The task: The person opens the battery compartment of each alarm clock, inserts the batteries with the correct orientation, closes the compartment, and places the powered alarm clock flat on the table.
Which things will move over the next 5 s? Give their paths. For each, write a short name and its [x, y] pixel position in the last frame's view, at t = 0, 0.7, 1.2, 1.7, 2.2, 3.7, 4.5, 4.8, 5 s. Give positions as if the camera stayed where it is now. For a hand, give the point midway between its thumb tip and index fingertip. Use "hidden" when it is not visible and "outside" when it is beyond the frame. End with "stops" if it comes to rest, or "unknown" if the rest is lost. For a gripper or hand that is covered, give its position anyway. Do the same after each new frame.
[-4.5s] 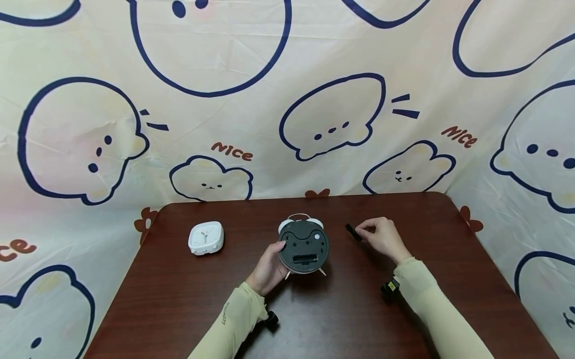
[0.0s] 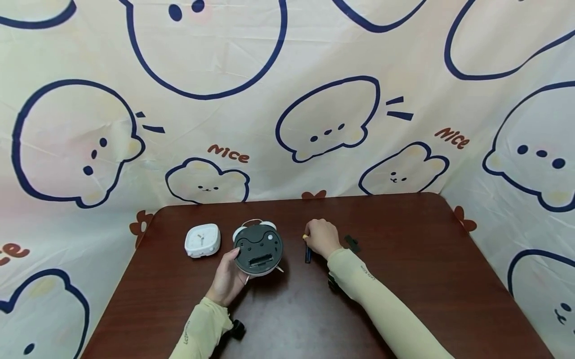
white twin-bell alarm clock with dark back: [258, 249] [260, 250] [264, 249] [267, 247] [271, 248] stops
yellow battery: [305, 237] [307, 229] [308, 228] [311, 230] [314, 231] [320, 229] [325, 228] stops
left hand: [240, 243] [242, 244] [247, 244] [249, 242] [253, 241] stops
right hand: [299, 238] [299, 230] [301, 230] [304, 227] [307, 233] [312, 220] [315, 219] stops

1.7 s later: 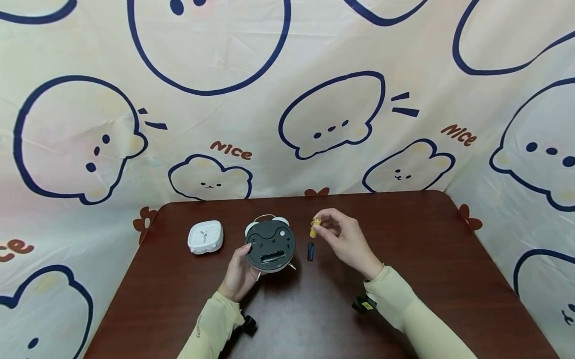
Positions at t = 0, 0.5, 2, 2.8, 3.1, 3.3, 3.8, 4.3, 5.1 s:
white twin-bell alarm clock with dark back: [270, 245] [274, 245] [276, 245] [277, 245] [277, 245] [277, 244] [278, 245] [279, 245] [285, 245]
yellow battery: [314, 228] [317, 229] [323, 227] [328, 226] [329, 226] [329, 227] [328, 228] [325, 231] [310, 240]
left hand: [251, 240] [255, 239] [258, 239] [259, 239] [259, 239] [259, 239] [260, 239] [261, 240] [268, 239]
right hand: [307, 225] [310, 231] [315, 218] [318, 217] [319, 217] [320, 217] [320, 218] [318, 226] [302, 238]

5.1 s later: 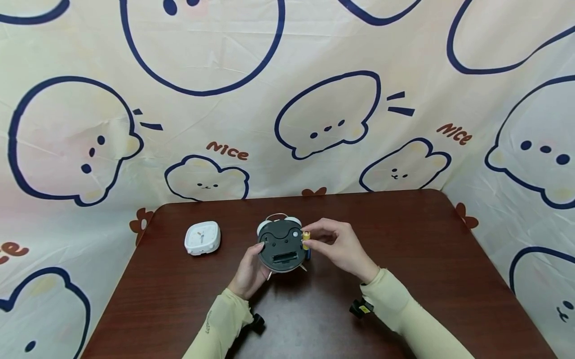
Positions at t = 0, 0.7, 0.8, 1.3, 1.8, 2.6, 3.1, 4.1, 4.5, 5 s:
yellow battery: [306, 240] [292, 253] [291, 253] [289, 259] [293, 256] [299, 253] [298, 253] [289, 256] stops
left hand: [265, 239] [275, 237] [275, 236] [275, 237] [277, 237] [276, 239] [275, 237] [271, 240] stops
right hand: [298, 238] [284, 254] [283, 256] [282, 259] [283, 266] [286, 263] [285, 262] [295, 259] [298, 254] [328, 230]

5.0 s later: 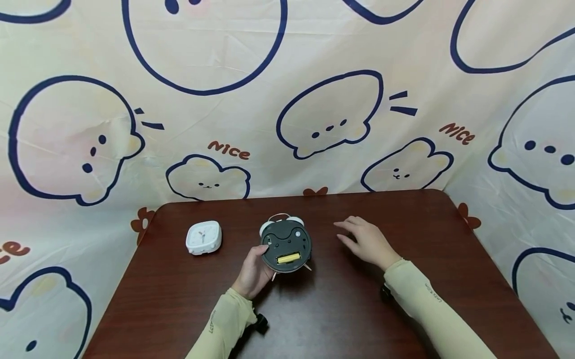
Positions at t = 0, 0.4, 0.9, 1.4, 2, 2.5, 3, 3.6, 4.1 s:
black battery cover: [355, 240] [355, 240] [353, 235] [353, 234] [354, 235] [349, 227] [343, 222] [339, 222] [330, 233]
right hand: [330, 230] [343, 238] [349, 237] [351, 236] [350, 238] [344, 231] [339, 226] [332, 223] [327, 237]

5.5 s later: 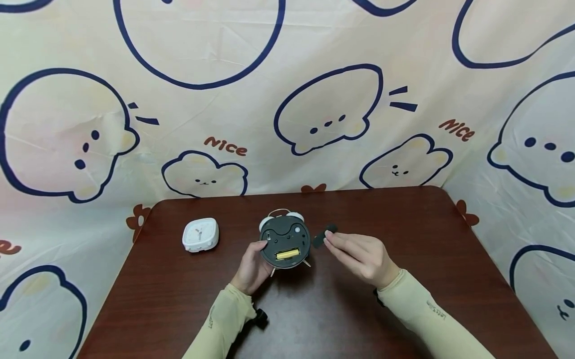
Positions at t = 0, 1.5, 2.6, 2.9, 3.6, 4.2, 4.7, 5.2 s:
black battery cover: [323, 236] [301, 250] [294, 255] stops
right hand: [322, 245] [301, 256] [293, 258] [294, 258] [293, 262] stops

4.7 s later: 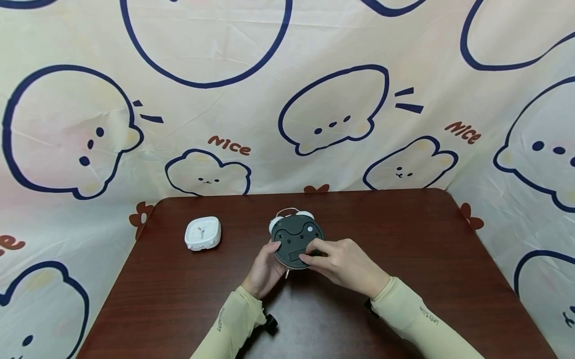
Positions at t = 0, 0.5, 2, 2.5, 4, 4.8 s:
right hand: [300, 264] [300, 262] [300, 259] [302, 252] [287, 238] [303, 225]

